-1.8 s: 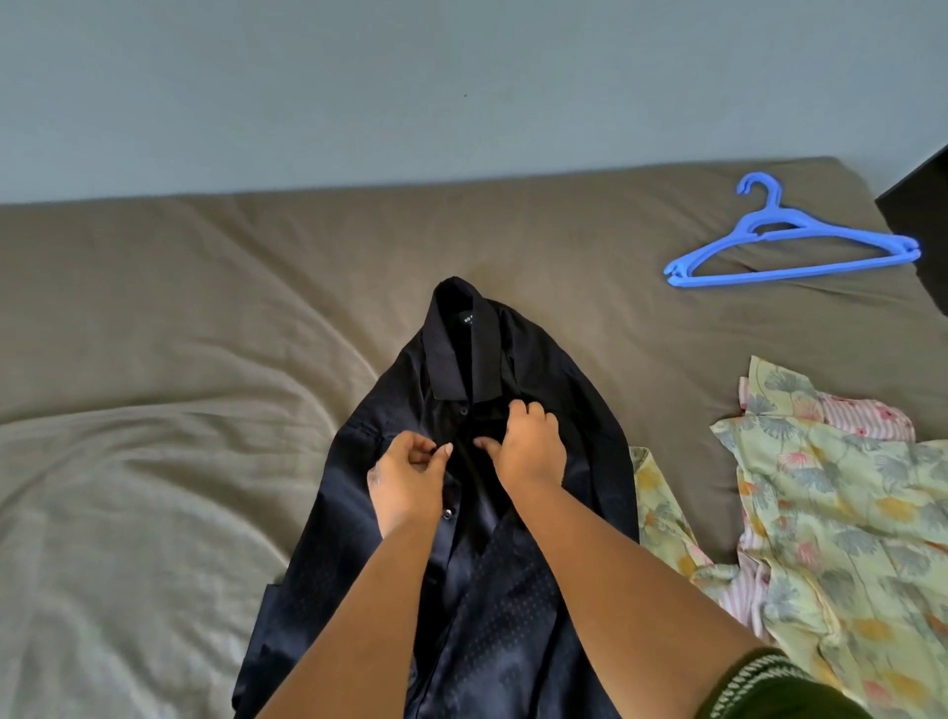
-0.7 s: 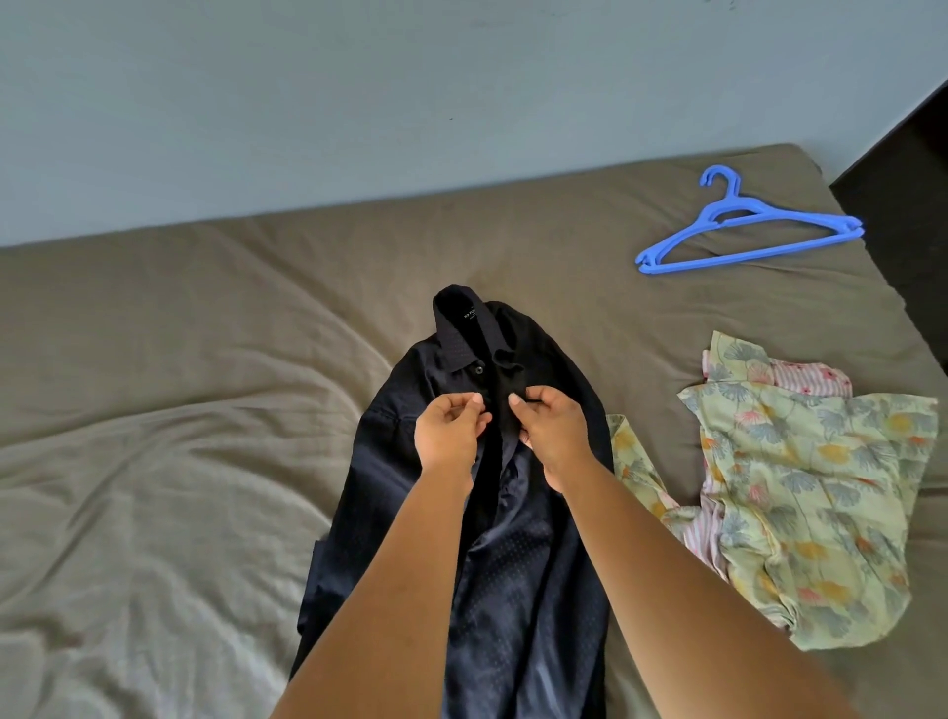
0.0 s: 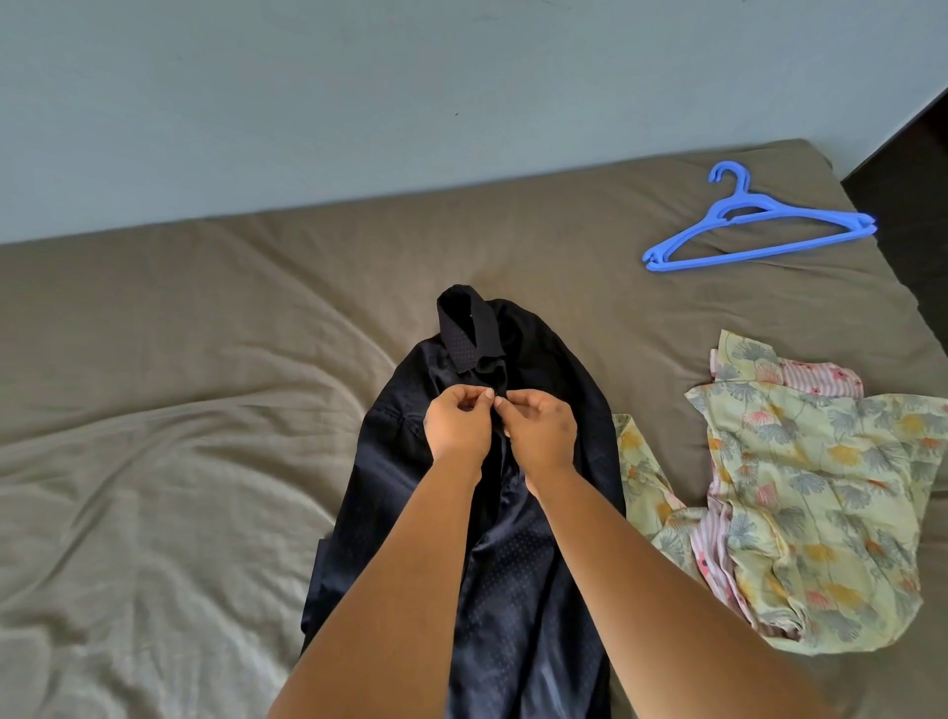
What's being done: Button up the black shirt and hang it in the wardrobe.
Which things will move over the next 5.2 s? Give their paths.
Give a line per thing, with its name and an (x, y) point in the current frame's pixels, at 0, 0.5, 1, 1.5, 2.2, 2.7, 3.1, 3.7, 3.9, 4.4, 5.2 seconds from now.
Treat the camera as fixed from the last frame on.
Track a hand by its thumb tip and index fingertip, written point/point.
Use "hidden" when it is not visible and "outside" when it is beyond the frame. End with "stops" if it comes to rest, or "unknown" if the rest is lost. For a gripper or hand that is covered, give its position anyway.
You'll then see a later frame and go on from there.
black button-up shirt: (489, 519) (483, 512) (476, 508) (480, 510) (494, 512) (496, 542) (501, 540) (493, 534) (489, 535) (486, 528) (477, 534)
left hand: (486, 390)/(489, 393) (497, 381)/(495, 399) (446, 419)/(440, 408) (462, 455)/(457, 449) (492, 446)/(492, 451) (492, 463)/(493, 468) (494, 467)/(498, 466) (487, 452)/(495, 468) (489, 454)/(497, 467) (447, 450)/(442, 445) (431, 620)/(428, 594)
right hand: (498, 400)/(500, 396) (492, 396)/(495, 400) (514, 414)/(512, 406) (483, 454)/(502, 436) (505, 450)/(514, 448) (518, 470)/(509, 471) (514, 461)/(510, 460) (490, 473)/(500, 466) (493, 472)/(498, 469) (507, 457)/(501, 440) (509, 652)/(479, 624)

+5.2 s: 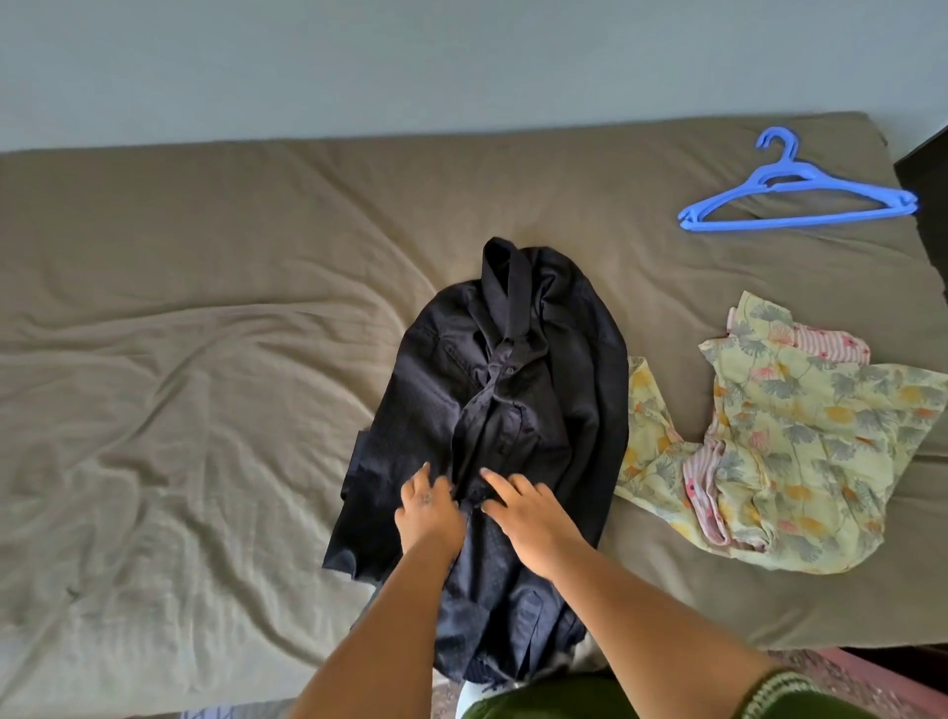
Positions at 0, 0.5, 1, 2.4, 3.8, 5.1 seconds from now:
black button-up shirt: (496, 437) (493, 446) (498, 451) (507, 487) (512, 523) (498, 455)
left hand: (451, 498)/(449, 480) (438, 524)/(445, 510) (485, 604)/(496, 575) (496, 658)/(483, 610) (511, 593)/(533, 591) (513, 615)/(514, 614)
right hand: (514, 531)/(490, 508) (513, 553)/(515, 553) (512, 544)/(495, 520) (551, 635)/(563, 645) (549, 580)/(564, 597) (518, 606)/(525, 609)

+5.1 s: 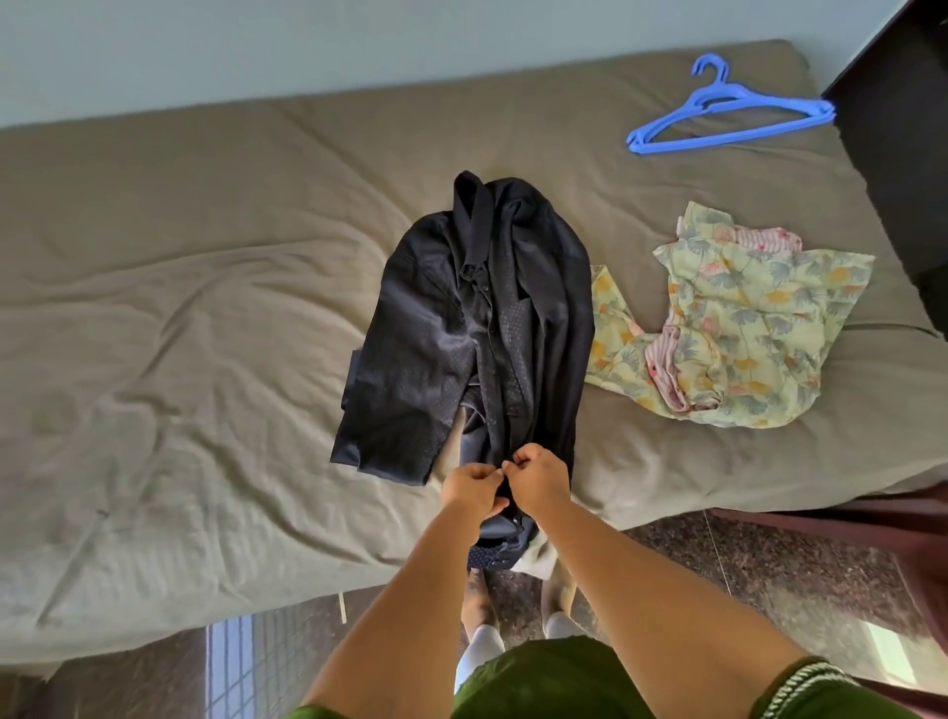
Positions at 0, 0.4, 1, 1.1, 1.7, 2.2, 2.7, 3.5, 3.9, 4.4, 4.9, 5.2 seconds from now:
black button-up shirt: (477, 341) (481, 356) (483, 346) (481, 348) (485, 346) (491, 356) (492, 354) (491, 353) (491, 351) (482, 355) (483, 350) (493, 361)
left hand: (502, 475)/(503, 477) (481, 462)/(490, 455) (483, 482)/(483, 480) (476, 483)/(477, 476) (492, 461)/(492, 466) (510, 422)/(511, 434) (526, 415)/(526, 427) (527, 409)/(530, 427) (506, 411)/(517, 417) (497, 484)/(478, 460) (502, 470)/(493, 459) (503, 485)/(491, 488)
right hand: (505, 463)/(511, 467) (532, 446)/(549, 453) (520, 463)/(531, 466) (518, 461)/(527, 463) (532, 456)/(539, 457) (526, 420)/(530, 419) (530, 418)/(539, 417) (531, 425)/(542, 425) (516, 438)/(525, 422) (525, 469)/(555, 481) (535, 518)/(547, 525) (543, 518)/(568, 514)

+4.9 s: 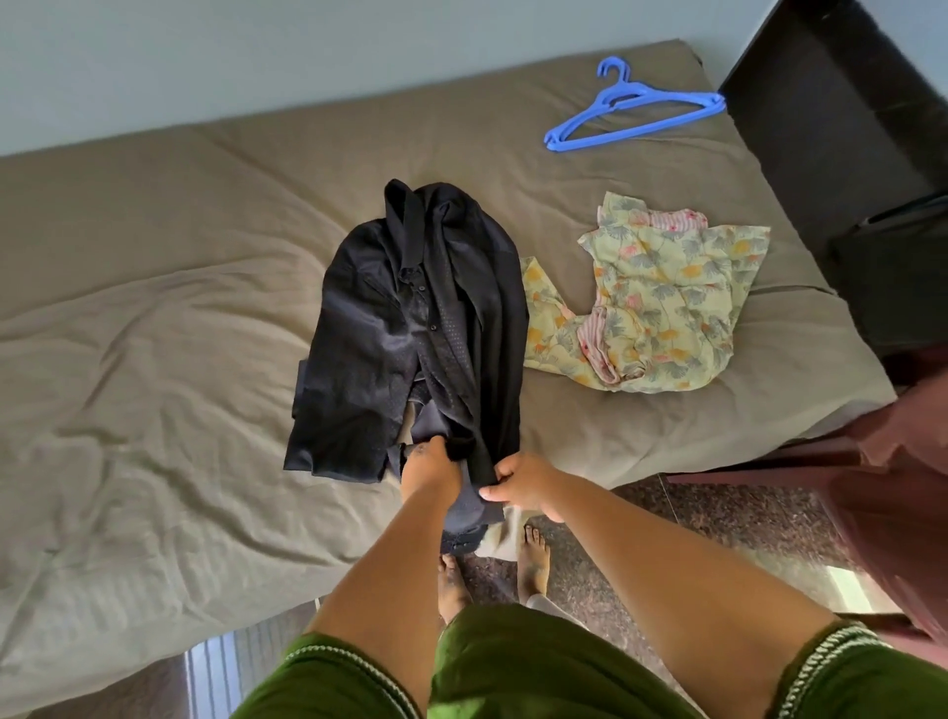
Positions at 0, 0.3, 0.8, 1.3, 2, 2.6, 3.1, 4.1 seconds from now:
black button-up shirt: (418, 344) (420, 350) (396, 378) (394, 362) (395, 357) stops
left hand: (448, 454)/(440, 446) (442, 465)/(432, 469) (425, 438)/(426, 448) (415, 423)/(415, 435) (426, 424)/(428, 433) (424, 425)/(427, 441) (432, 425)/(433, 436) (427, 413)/(425, 432)
right hand: (479, 494)/(491, 499) (480, 490)/(501, 482) (438, 443)/(451, 448) (426, 429)/(447, 444) (428, 422)/(439, 441) (467, 411)/(460, 417) (449, 428)/(444, 432) (441, 418)/(446, 429)

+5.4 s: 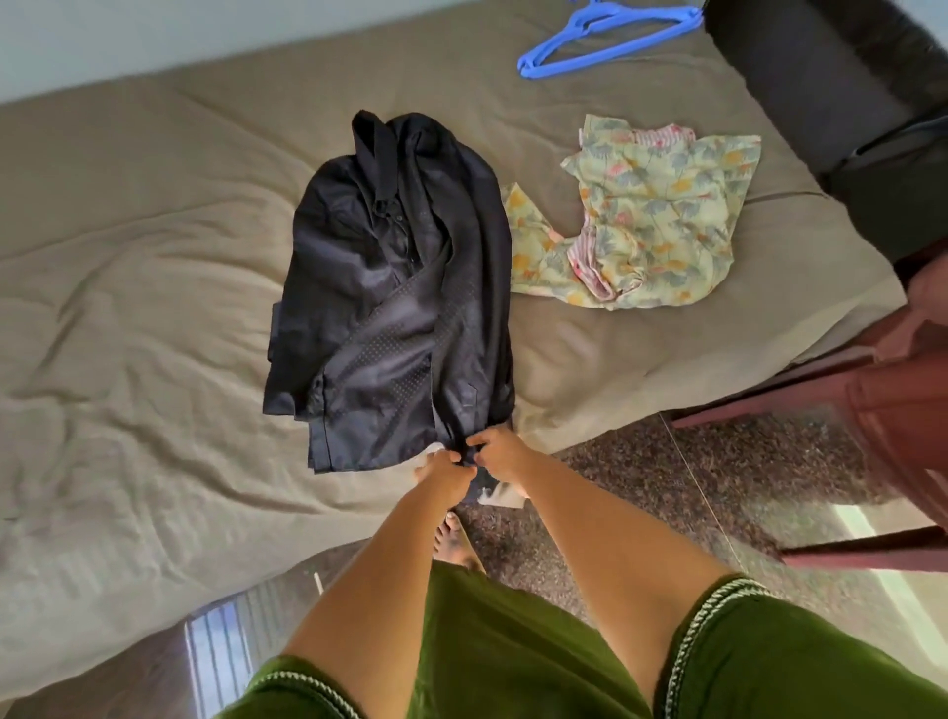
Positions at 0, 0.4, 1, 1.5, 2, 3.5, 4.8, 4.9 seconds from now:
black button-up shirt: (400, 297) (399, 301) (409, 309) (503, 160) (564, 112) (593, 68) (616, 92) (619, 112)
left hand: (474, 465)/(459, 461) (443, 414)/(437, 410) (543, 181)/(478, 128) outside outside outside outside outside
right hand: (483, 457)/(471, 445) (494, 425)/(507, 412) (542, 166)/(517, 79) outside outside outside outside outside

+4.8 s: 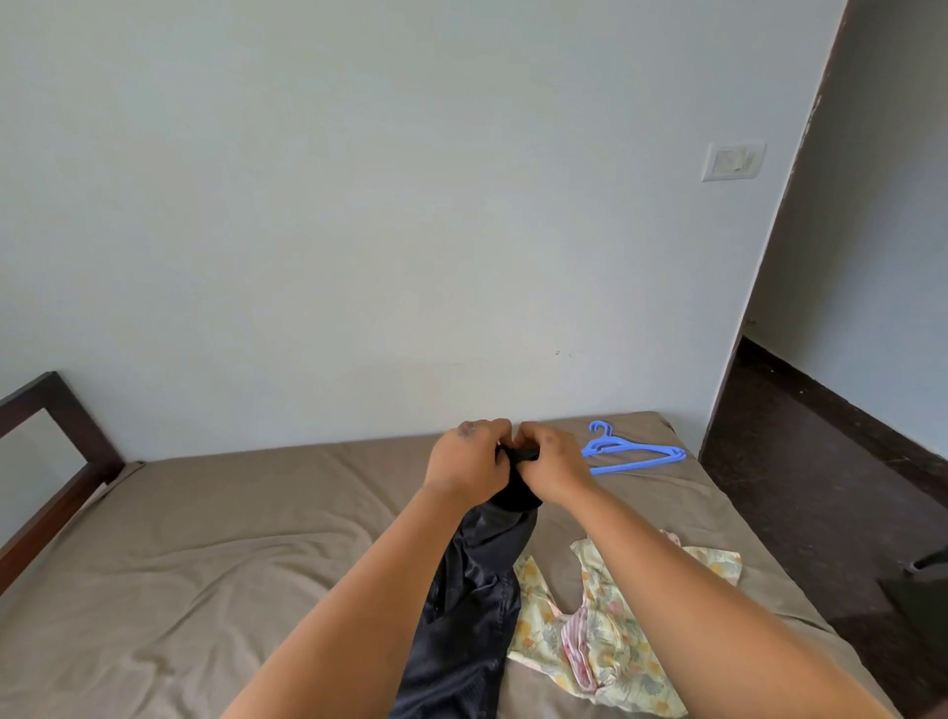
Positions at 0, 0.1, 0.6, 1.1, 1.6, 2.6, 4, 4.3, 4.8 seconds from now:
black button-up shirt: (464, 608) (467, 615) (455, 625) (447, 633) (412, 638) (413, 607) (352, 596) (364, 591) (408, 587)
left hand: (495, 449)/(503, 445) (492, 449)/(499, 442) (488, 485)/(495, 485) (475, 481)/(484, 483) (384, 556)/(379, 558) (254, 684)/(261, 657) (346, 432)/(351, 434) (392, 451)/(394, 423) (425, 421)/(425, 431)
right hand: (526, 458)/(517, 454) (524, 469)/(518, 465) (517, 496)/(502, 485) (495, 483)/(488, 478) (454, 559)/(454, 545) (300, 714)/(291, 696) (367, 439)/(363, 450) (396, 411)/(391, 422) (452, 423)/(453, 406)

